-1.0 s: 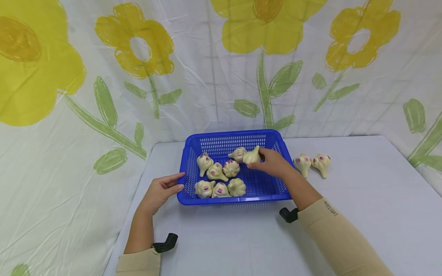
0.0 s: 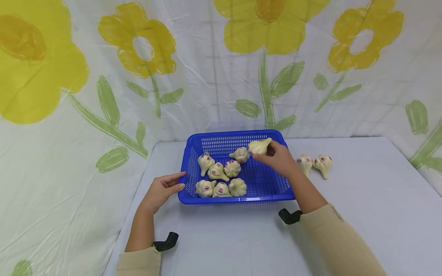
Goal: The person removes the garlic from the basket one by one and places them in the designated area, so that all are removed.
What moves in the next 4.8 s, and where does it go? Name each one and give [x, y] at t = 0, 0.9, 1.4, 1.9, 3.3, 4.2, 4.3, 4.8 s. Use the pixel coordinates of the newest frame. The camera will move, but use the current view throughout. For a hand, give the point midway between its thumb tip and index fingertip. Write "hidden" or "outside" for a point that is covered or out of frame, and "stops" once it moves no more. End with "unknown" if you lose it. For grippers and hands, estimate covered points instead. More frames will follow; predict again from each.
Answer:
white garlic bulb with purple marks: [259, 147] [285, 141] [328, 144] [354, 155] [344, 164] [342, 166] stops
right hand: [253, 149] [279, 141] [320, 144] [346, 153] [340, 165] [347, 164] stops

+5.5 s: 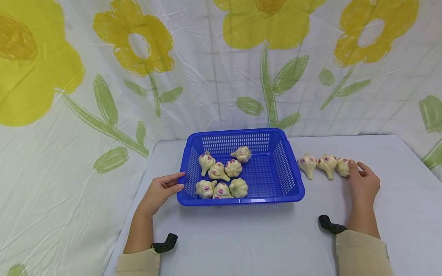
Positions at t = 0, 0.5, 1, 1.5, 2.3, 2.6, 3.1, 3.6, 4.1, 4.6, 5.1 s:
right hand: [354, 162] [354, 163] [352, 164] [353, 164] [357, 160] [360, 150] [323, 139] [294, 144] [270, 150] [238, 162] [233, 175]

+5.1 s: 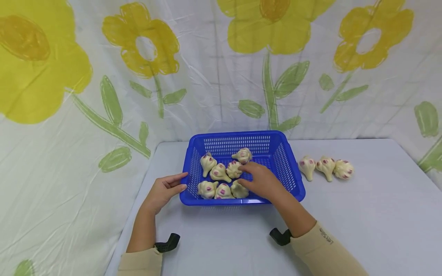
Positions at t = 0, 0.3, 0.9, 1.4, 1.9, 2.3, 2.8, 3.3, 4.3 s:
left hand: [184, 179] [184, 179] [185, 179] [185, 179] [185, 179] [185, 179] [185, 179] [184, 176] [186, 170]
right hand: [235, 175] [235, 181] [233, 185] [231, 191] [233, 190] [237, 189] [237, 187] stops

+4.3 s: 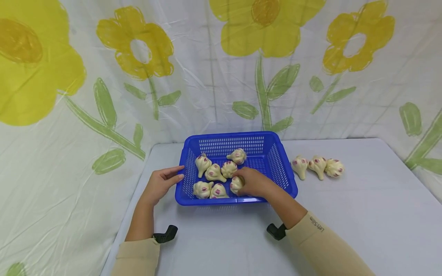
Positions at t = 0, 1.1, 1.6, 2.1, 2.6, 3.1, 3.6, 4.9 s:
white garlic bulb with purple marks: [238, 185] [236, 183] [235, 181] [235, 177] [237, 168] [262, 156] [319, 144] [353, 168]
right hand: [231, 185] [229, 182] [229, 181] [229, 176] [232, 168] [259, 153] [317, 141] [353, 163]

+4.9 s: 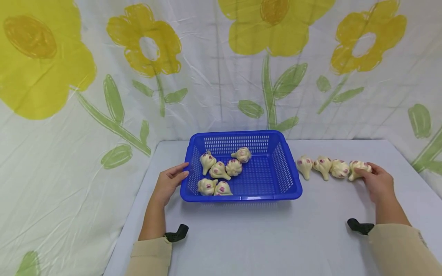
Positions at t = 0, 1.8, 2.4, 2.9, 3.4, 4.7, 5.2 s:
right hand: [359, 164] [357, 164] [357, 164] [359, 164] [359, 163] [308, 140] [260, 149]

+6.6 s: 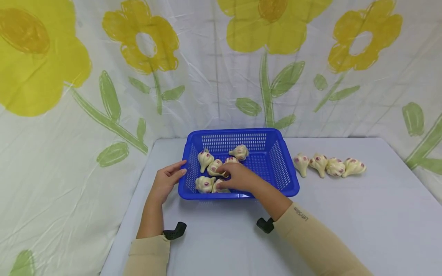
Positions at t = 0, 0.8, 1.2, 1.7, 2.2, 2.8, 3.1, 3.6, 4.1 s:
white garlic bulb with purple marks: [220, 187] [220, 186] [220, 186] [220, 185] [222, 185] [222, 186] [222, 185] [220, 181] [217, 174]

